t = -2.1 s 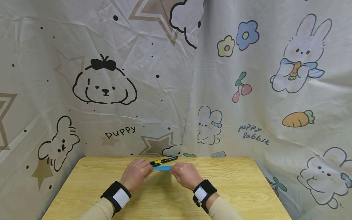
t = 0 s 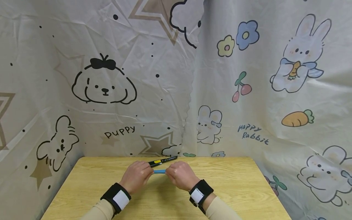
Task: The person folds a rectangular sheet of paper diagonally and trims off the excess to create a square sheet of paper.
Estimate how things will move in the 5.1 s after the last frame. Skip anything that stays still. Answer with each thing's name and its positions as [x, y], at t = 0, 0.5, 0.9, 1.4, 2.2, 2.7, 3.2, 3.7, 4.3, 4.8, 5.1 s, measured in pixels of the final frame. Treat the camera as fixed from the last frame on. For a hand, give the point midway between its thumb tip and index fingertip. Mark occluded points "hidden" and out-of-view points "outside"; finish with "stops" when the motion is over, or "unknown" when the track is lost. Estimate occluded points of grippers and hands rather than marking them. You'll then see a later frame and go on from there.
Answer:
left hand: [152, 170] [149, 170] [147, 170] [146, 171] [142, 171] [139, 170] [138, 170] [155, 171] stops

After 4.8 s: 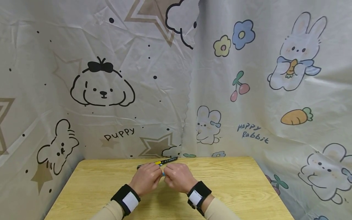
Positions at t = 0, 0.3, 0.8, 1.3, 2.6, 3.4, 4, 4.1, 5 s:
left hand: [158, 173] [157, 173] [155, 174] [153, 173] [145, 172] [156, 172] [155, 174] [154, 173] [148, 173]
right hand: [165, 173] [167, 173] [168, 173] [171, 171] [179, 169] [162, 172] [165, 173] [165, 173] [168, 172]

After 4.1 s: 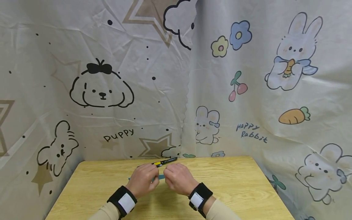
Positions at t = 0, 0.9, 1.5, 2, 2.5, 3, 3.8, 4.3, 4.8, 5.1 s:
blue sheet of paper: [161, 177] [157, 175] [157, 176] [158, 176] [158, 177] [157, 176] [158, 171] [159, 171] [162, 165] [162, 165]
left hand: [153, 174] [147, 174] [144, 175] [142, 175] [138, 175] [137, 174] [136, 169] [148, 167] [149, 162] [154, 167]
right hand: [165, 174] [167, 172] [169, 172] [170, 172] [172, 172] [172, 173] [173, 168] [169, 169] [168, 164] [168, 164]

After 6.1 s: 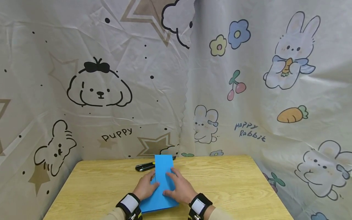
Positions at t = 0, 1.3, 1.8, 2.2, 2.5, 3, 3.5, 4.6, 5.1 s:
black and yellow utility knife: [151, 165] [151, 165] [151, 165] [151, 165] [151, 165] [151, 165] [147, 158] [133, 145] [134, 147]
left hand: [156, 174] [159, 193] [160, 194] [161, 196] [161, 199] stops
right hand: [162, 179] [164, 189] [161, 190] [161, 192] [160, 186] [145, 170] [145, 165] [147, 160] [157, 154]

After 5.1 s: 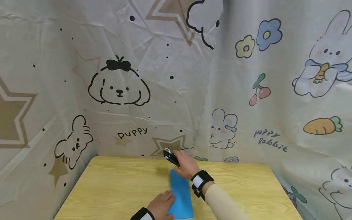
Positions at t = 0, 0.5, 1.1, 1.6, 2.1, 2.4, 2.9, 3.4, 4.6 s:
blue sheet of paper: [181, 193] [184, 195] [177, 193] [172, 191] [162, 189] stops
black and yellow utility knife: [174, 159] [192, 164] [194, 163] [197, 161] [198, 163] [196, 167] [187, 166] [180, 174] [176, 183]
left hand: [172, 204] [173, 203] [168, 200] [163, 198] [157, 196] [154, 195] [164, 176] [172, 175] [169, 182]
right hand: [171, 156] [185, 154] [191, 152] [195, 151] [196, 155] [199, 159] [190, 160] [179, 170] [174, 182]

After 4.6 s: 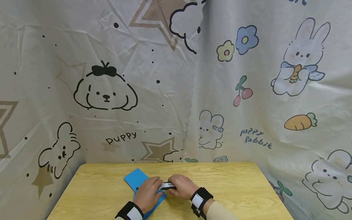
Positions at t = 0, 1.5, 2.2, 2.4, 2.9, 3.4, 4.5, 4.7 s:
blue sheet of paper: [139, 183] [143, 187] [144, 186] [144, 186] [146, 185] [146, 184] [146, 182] [147, 181]
black and yellow utility knife: [167, 186] [177, 198] [174, 199] [175, 196] [173, 194] [174, 193] [173, 191] [171, 190]
left hand: [160, 185] [144, 193] [144, 194] [145, 195] [149, 197] stops
right hand: [165, 184] [176, 195] [173, 197] [172, 195] [170, 192] [171, 192] [170, 190] [169, 189]

